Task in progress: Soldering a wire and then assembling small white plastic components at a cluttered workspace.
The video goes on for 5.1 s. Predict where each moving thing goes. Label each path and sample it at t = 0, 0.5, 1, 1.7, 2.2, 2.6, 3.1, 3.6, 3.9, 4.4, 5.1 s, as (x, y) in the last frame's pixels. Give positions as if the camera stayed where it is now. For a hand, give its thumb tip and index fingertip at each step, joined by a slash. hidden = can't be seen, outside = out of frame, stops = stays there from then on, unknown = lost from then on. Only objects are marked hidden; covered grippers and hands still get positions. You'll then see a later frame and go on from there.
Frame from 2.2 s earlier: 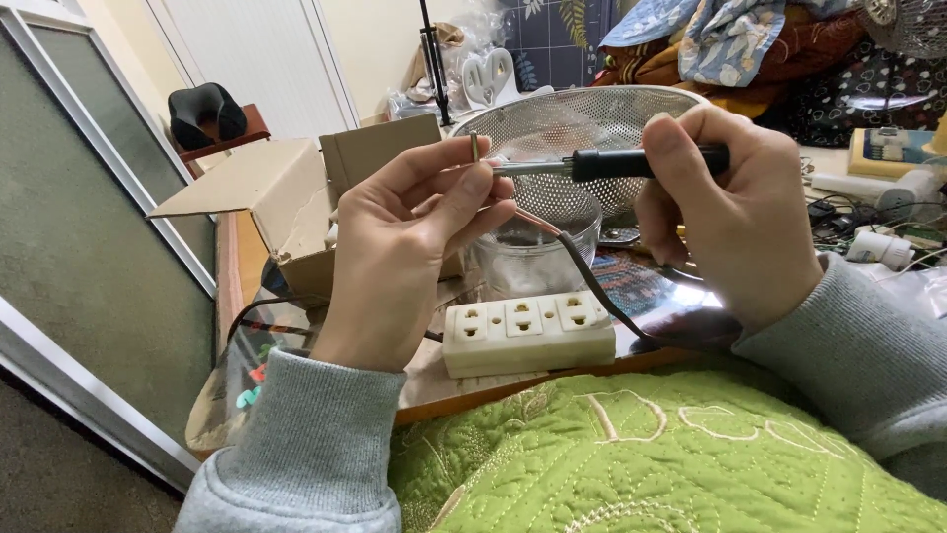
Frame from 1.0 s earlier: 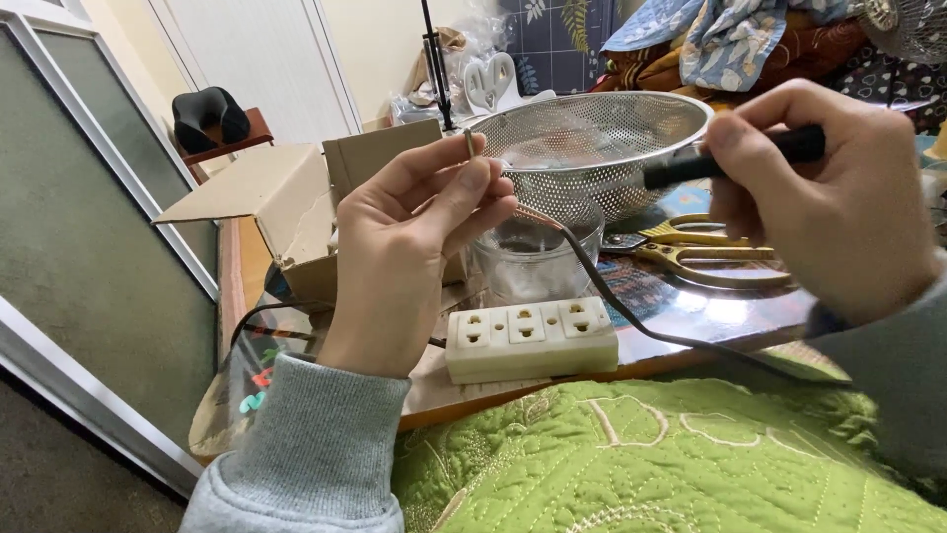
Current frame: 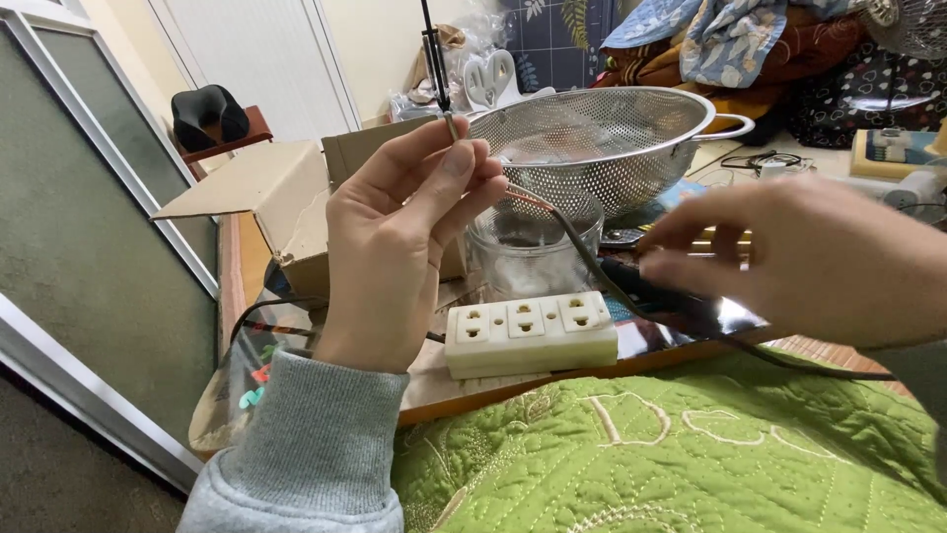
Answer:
black cable with stripped wire ends: (621, 298) (606, 200) (685, 154) (748, 117) (703, 130) hidden hidden hidden hidden hidden hidden
metal plug pin: (451, 129) (392, 106) (444, 135) (437, 130) (436, 133) (429, 141) stops
white plastic plug shell half: hidden hidden hidden hidden hidden hidden hidden hidden (536, 206) (548, 163) (537, 237)
left hand: (465, 161)/(471, 129) (418, 143)/(420, 107) (462, 158)/(455, 137) (454, 149)/(446, 133) (452, 152)/(447, 133) (451, 155)/(442, 146) (444, 153)/(435, 146) (445, 153)/(437, 147) (442, 153)/(433, 145) (437, 158)/(424, 118) (442, 157)/(432, 126)
right hand: (651, 270)/(648, 268) (620, 232)/(605, 222) unknown

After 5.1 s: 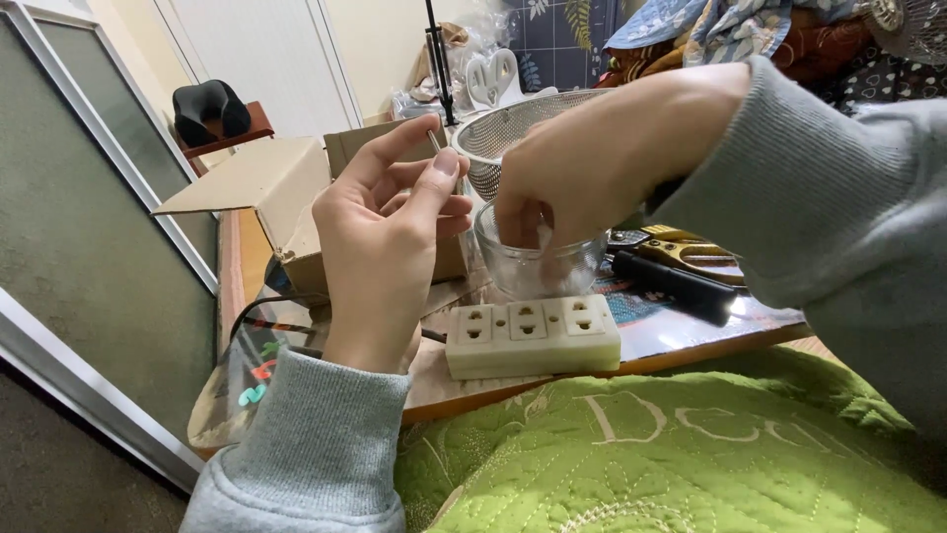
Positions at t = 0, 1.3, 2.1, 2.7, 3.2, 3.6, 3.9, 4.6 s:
metal plug pin: (434, 141) (441, 145) (466, 155) (492, 158) (495, 167) (507, 171) (496, 162) (490, 161)
white plastic plug shell half: (545, 237) (534, 237) (549, 133) (540, 154) (538, 159) (539, 166) (536, 171) (534, 181)
left hand: (451, 154)/(441, 122) (465, 154)/(448, 131) (490, 174)/(480, 140) (510, 180)/(506, 139) (521, 183)/(506, 155) (528, 183)/(523, 164) (520, 177)/(514, 162) (516, 175)/(509, 162)
right hand: (541, 277)/(550, 263) (503, 232)/(495, 228) (566, 136)/(556, 87) (558, 161)/(548, 115) (555, 166)/(543, 124) (547, 173)/(532, 131) (543, 176)/(534, 134) (538, 189)/(532, 140)

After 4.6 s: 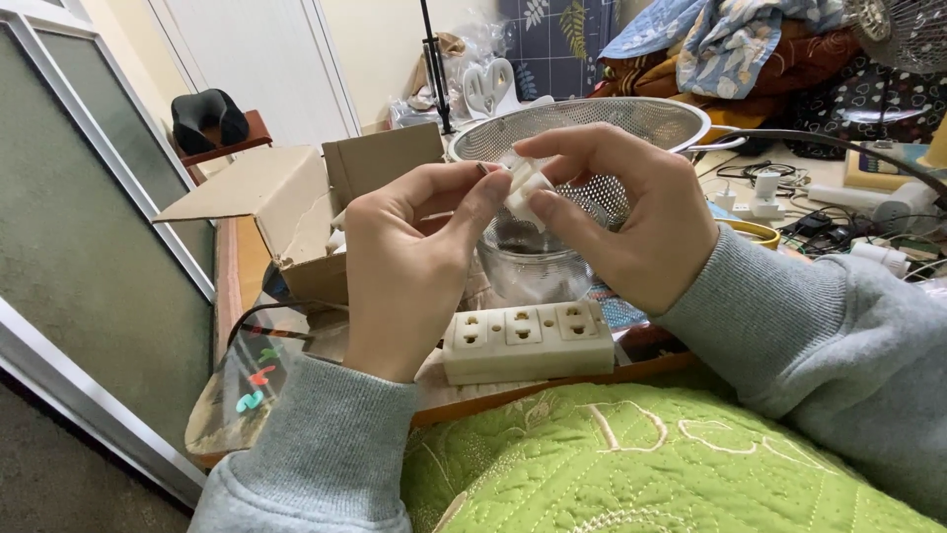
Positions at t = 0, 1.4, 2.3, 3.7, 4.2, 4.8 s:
metal plug pin: (484, 170) (503, 141) (406, 126) (412, 127) (411, 127) (418, 137)
white plastic plug shell half: (527, 190) (528, 187) (450, 155) (455, 156) (454, 158) (458, 169)
left hand: (509, 184)/(503, 171) (513, 163)/(509, 121) (432, 138)/(423, 124) (432, 141)/(427, 131) (430, 140)/(425, 133) (428, 152)/(418, 126)
right hand: (531, 197)/(525, 150) (526, 207)/(529, 143) (515, 199)/(509, 198) (560, 248)/(576, 241) (561, 223)/(573, 216) (557, 191)/(580, 200)

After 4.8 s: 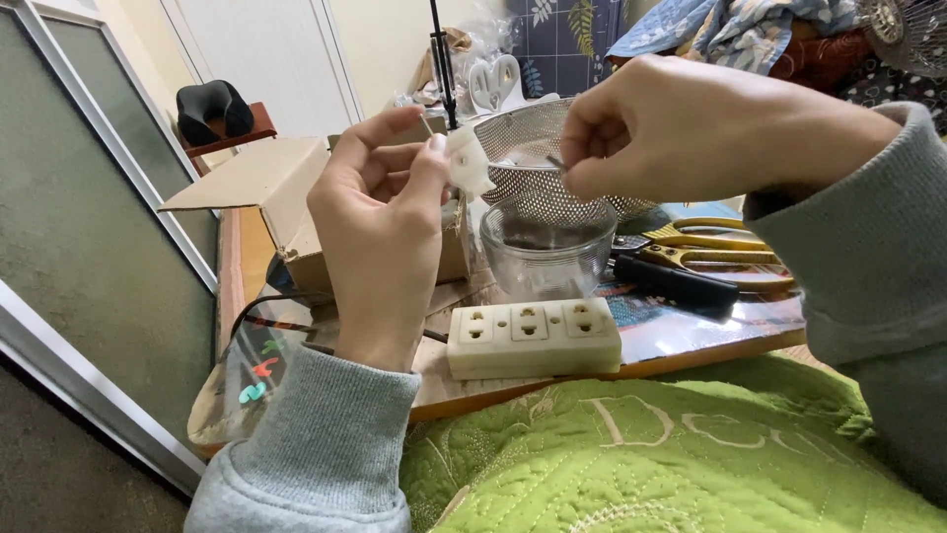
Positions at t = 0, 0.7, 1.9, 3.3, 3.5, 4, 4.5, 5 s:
metal plug pin: (428, 127) (484, 141) hidden (500, 133) (498, 130) (501, 132) stops
white plastic plug shell half: (468, 161) (509, 173) (528, 186) (526, 202) stops
metal plug pin: (556, 161) (528, 151) (545, 144) (532, 153) (537, 152) (544, 154) stops
left hand: (438, 143)/(428, 117) (498, 156)/(497, 145) (516, 172)/(533, 142) (536, 171)/(529, 146) (529, 167)/(525, 147) (531, 170)/(527, 152) stops
right hand: (567, 185)/(590, 195) (543, 154)/(545, 150) (564, 138)/(565, 129) (548, 146)/(548, 149) (549, 146)/(547, 149) (565, 143)/(570, 145) (569, 143)/(573, 148) (568, 148)/(572, 154)

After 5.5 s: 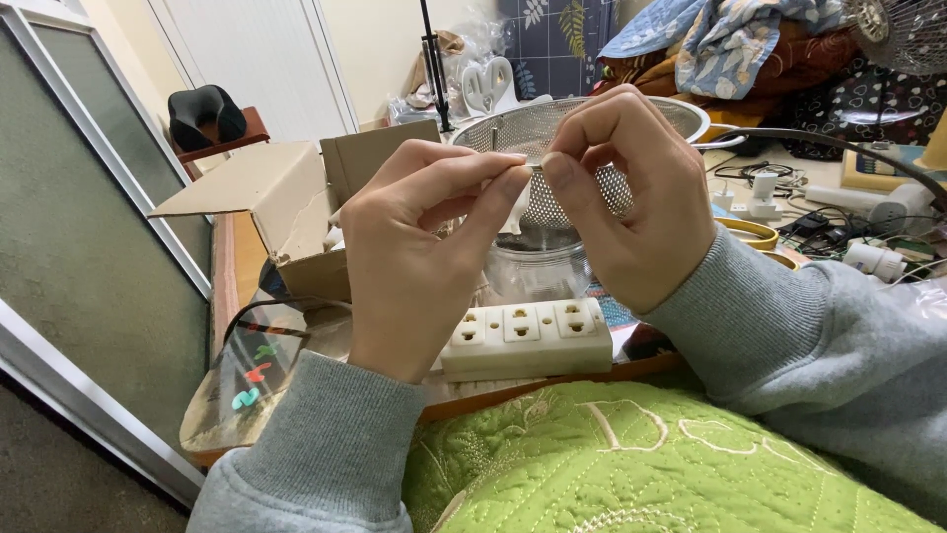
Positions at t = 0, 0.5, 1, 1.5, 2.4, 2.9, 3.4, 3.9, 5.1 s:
metal plug pin: (494, 139) hidden hidden hidden (489, 149) (501, 161) (500, 168) (503, 167) (501, 177)
white plastic plug shell half: (513, 212) (506, 211) (503, 189) (502, 188) (508, 187) (521, 199) (530, 204) (531, 213) (541, 208)
metal plug pin: (534, 167) (519, 165) (529, 146) (550, 136) (532, 154) stops
left hand: (522, 178)/(520, 158) (513, 174)/(511, 159) (498, 169)/(504, 144) (491, 170)/(497, 138) (505, 169)/(502, 140) (521, 178)/(518, 162) (529, 178)/(515, 180) (524, 184)/(526, 128) (536, 184)/(532, 190)
right hand: (554, 155)/(563, 159) (520, 173)/(528, 157) (544, 152)/(544, 144) (546, 146)/(545, 133) (524, 171)/(525, 162) (527, 170)/(530, 152) (530, 170)/(530, 150) (535, 171)/(527, 139) (536, 169)/(528, 151)

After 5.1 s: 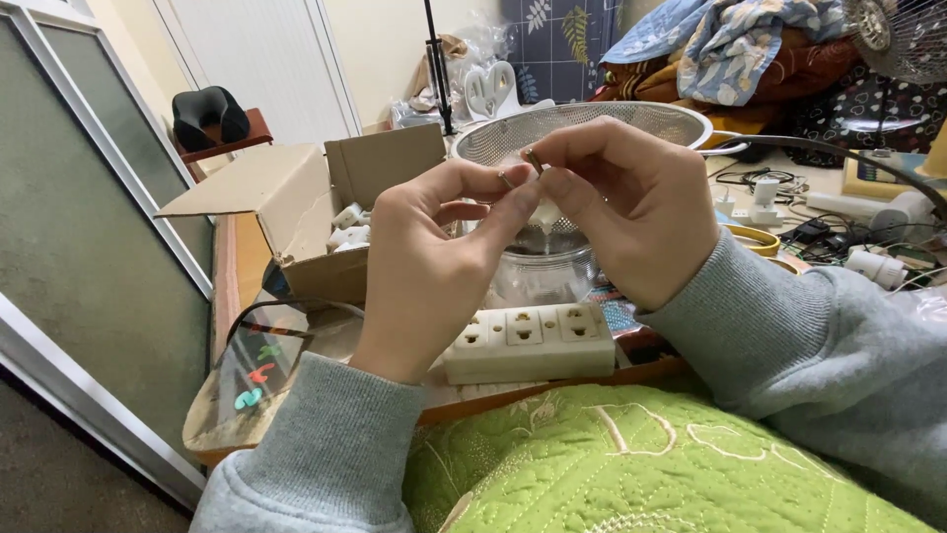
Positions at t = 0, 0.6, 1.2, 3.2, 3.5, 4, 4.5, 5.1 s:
metal plug pin: (505, 181) (493, 181) (486, 182) hidden (387, 161) (379, 164) (381, 165) (423, 169)
white plastic plug shell half: (543, 212) (536, 214) (535, 214) (480, 175) (448, 168) (441, 169) (442, 170) (479, 181)
metal plug pin: (534, 161) (523, 162) (514, 163) hidden (399, 132) (390, 136) (392, 135) (438, 141)
white plastic plug shell half: hidden hidden hidden (544, 280) (544, 280) (531, 256) (516, 217) (533, 170)
left hand: (539, 187)/(534, 193) (533, 182)/(523, 194) (531, 182)/(527, 161) (467, 151)/(469, 149) (422, 151)/(433, 145) (410, 144)/(429, 155) (411, 143)/(430, 154) (461, 153)/(471, 162)
right hand: (539, 172)/(531, 154) (527, 182)/(524, 157) (533, 184)/(522, 159) (760, 112)/(741, 123) (543, 198)/(554, 201) (543, 318)/(561, 282) (519, 214)/(520, 233) (545, 184)/(531, 134)

